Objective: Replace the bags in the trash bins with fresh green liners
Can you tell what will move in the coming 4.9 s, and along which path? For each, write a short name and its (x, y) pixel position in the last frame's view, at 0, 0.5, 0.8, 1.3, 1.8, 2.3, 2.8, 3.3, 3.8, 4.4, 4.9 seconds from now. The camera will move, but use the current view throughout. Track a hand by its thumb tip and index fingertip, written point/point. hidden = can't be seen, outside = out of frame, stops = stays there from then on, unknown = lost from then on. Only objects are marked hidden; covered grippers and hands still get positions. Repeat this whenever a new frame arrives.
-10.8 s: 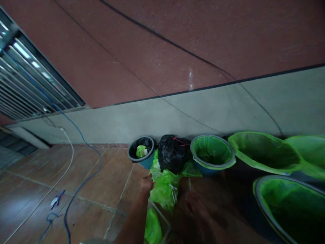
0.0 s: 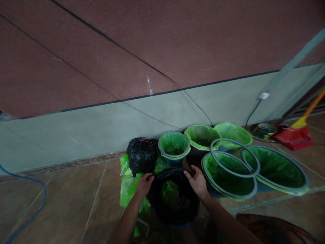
black trash bag with red drawstring: (173, 195) (175, 195) (176, 197) (175, 196) (175, 204) (176, 199) (178, 203) (180, 204) (179, 201) (185, 203) (182, 202)
left hand: (153, 177)/(153, 176) (148, 185)/(151, 189) (149, 189)/(151, 192) (149, 183)/(151, 182) (156, 182)/(157, 183) (159, 178)/(160, 180) (172, 183)/(172, 175) (172, 180)/(173, 180) (166, 175)/(168, 178) (182, 187)/(186, 192) (184, 186)/(184, 195)
right hand: (186, 172)/(191, 167) (202, 207)/(199, 205) (200, 201)/(201, 206) (201, 208)/(201, 217) (189, 194)/(191, 203) (176, 181)/(178, 183) (170, 182)/(166, 181) (173, 176)/(168, 178) (181, 165)/(176, 165) (182, 169)/(179, 173) (181, 167)/(179, 169)

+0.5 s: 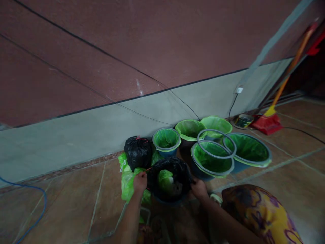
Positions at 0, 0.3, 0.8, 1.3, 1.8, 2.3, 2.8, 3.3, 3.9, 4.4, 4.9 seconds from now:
left hand: (145, 175)/(148, 177) (146, 177)/(149, 179) (146, 171)/(147, 171) (151, 169)/(152, 170) (153, 165)/(155, 167) (163, 166)/(164, 162) (164, 165)/(165, 166) (159, 162)/(162, 165) (173, 170)/(176, 174) (174, 169)/(175, 176) (168, 163)/(171, 168)
right hand: (192, 186)/(189, 185) (189, 181)/(190, 185) (189, 186)/(190, 192) (176, 171)/(178, 178) (167, 165)/(169, 167) (163, 168)/(160, 168) (163, 160)/(160, 163) (170, 152)/(167, 153) (170, 153)/(168, 157) (171, 154)/(169, 156) (173, 170)/(172, 174)

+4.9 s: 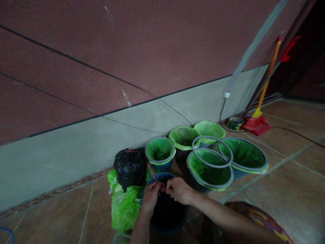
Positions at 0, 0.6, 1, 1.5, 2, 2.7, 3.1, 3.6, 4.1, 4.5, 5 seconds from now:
left hand: (162, 183)/(165, 188) (163, 190)/(169, 185) (163, 188)/(167, 185) (162, 187)/(165, 187) (155, 187)/(156, 193) (167, 192)/(167, 190) (166, 189)/(166, 193) (165, 188)/(165, 192) (165, 189)/(165, 192) (164, 191)/(163, 192) (164, 194)/(163, 192)
right hand: (168, 191)/(167, 196) (169, 187)/(164, 191) (167, 191)/(163, 190) (172, 186)/(170, 189) (176, 192)/(174, 193) (166, 188)/(166, 190) (165, 186)/(166, 189) (168, 190)/(164, 194) (168, 187)/(167, 191) (169, 188)/(167, 192) (170, 194)/(168, 198)

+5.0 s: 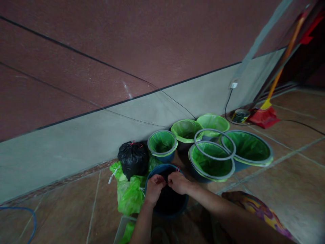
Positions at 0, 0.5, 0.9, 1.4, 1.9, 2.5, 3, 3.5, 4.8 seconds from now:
left hand: (165, 184)/(164, 181) (163, 181)/(168, 178) (163, 179)/(165, 173) (164, 179)/(167, 180) (164, 179)/(167, 181) (163, 181)/(167, 182) (164, 182)/(167, 182) (158, 185)/(161, 187) (166, 181)/(169, 183)
right hand: (171, 184)/(169, 187) (170, 177)/(167, 180) (168, 179)/(166, 185) (167, 177)/(166, 180) (168, 177)/(166, 180) (169, 178)/(166, 182) (173, 179)/(169, 177) (176, 180)/(173, 179) (171, 191)/(166, 181)

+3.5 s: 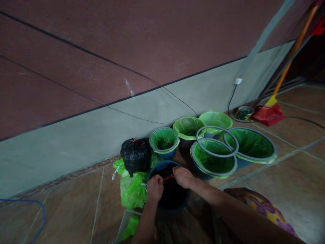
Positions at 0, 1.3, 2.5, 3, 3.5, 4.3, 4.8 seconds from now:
black trash bag with red drawstring: (171, 192) (173, 194) (113, 189) (126, 184) (133, 180) (132, 184) (132, 184)
fresh green liner: (131, 226) (131, 226) (131, 226) (131, 226) (131, 226) (131, 226) (128, 239)
left hand: (160, 181)/(163, 183) (168, 178)/(171, 180) (117, 192)/(103, 185) (139, 186)/(137, 178) (143, 183)/(140, 177) (136, 223)/(138, 226) outside/(143, 234)
right hand: (178, 177)/(175, 176) (172, 187)/(168, 178) (113, 175)/(112, 175) (133, 182)/(129, 174) (144, 177)/(141, 172) (179, 199)/(176, 197) (163, 206)/(163, 205)

